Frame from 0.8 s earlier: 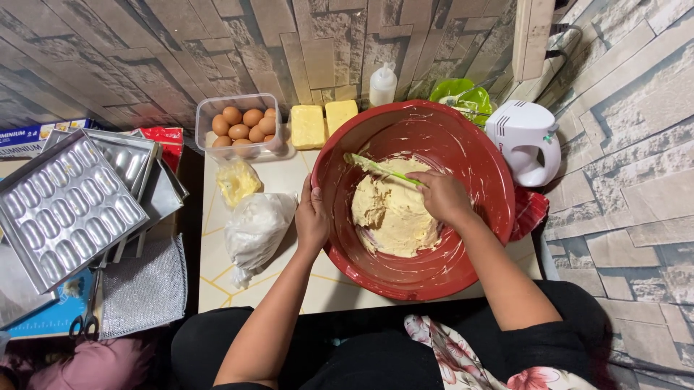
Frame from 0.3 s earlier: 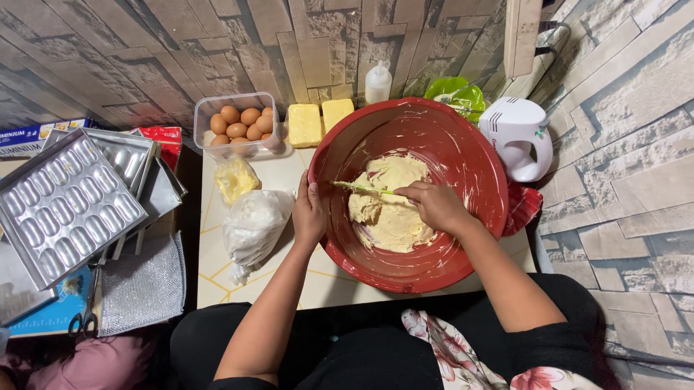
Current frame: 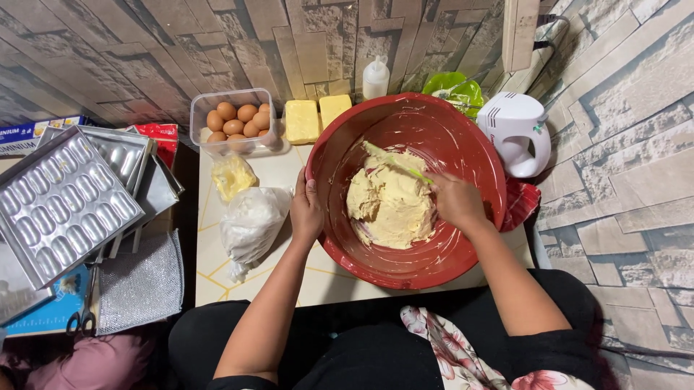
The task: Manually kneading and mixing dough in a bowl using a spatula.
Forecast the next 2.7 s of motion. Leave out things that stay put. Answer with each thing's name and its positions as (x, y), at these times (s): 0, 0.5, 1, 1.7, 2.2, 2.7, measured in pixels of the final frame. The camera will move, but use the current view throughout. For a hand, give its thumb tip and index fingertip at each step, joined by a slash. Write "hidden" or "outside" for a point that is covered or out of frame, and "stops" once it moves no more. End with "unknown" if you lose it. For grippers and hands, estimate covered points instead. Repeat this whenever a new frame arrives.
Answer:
green spatula: (399, 164) (393, 156) (373, 174) (394, 151) (375, 151) (360, 167)
large red mixing bowl: (406, 192) (407, 192) (404, 197) (401, 199) (400, 196) (394, 200)
pale yellow dough: (390, 203) (391, 203) (385, 210) (388, 206) (386, 203) (380, 212)
left hand: (309, 178)/(304, 164) (310, 176)/(305, 162) (309, 165)/(306, 153) (311, 212)/(294, 198) (300, 185)/(297, 172) (303, 166)/(304, 152)
right hand: (434, 192)/(422, 176) (428, 178)/(414, 166) (409, 182)/(395, 176) (445, 170)/(420, 162) (428, 157)/(403, 157) (423, 173)/(384, 172)

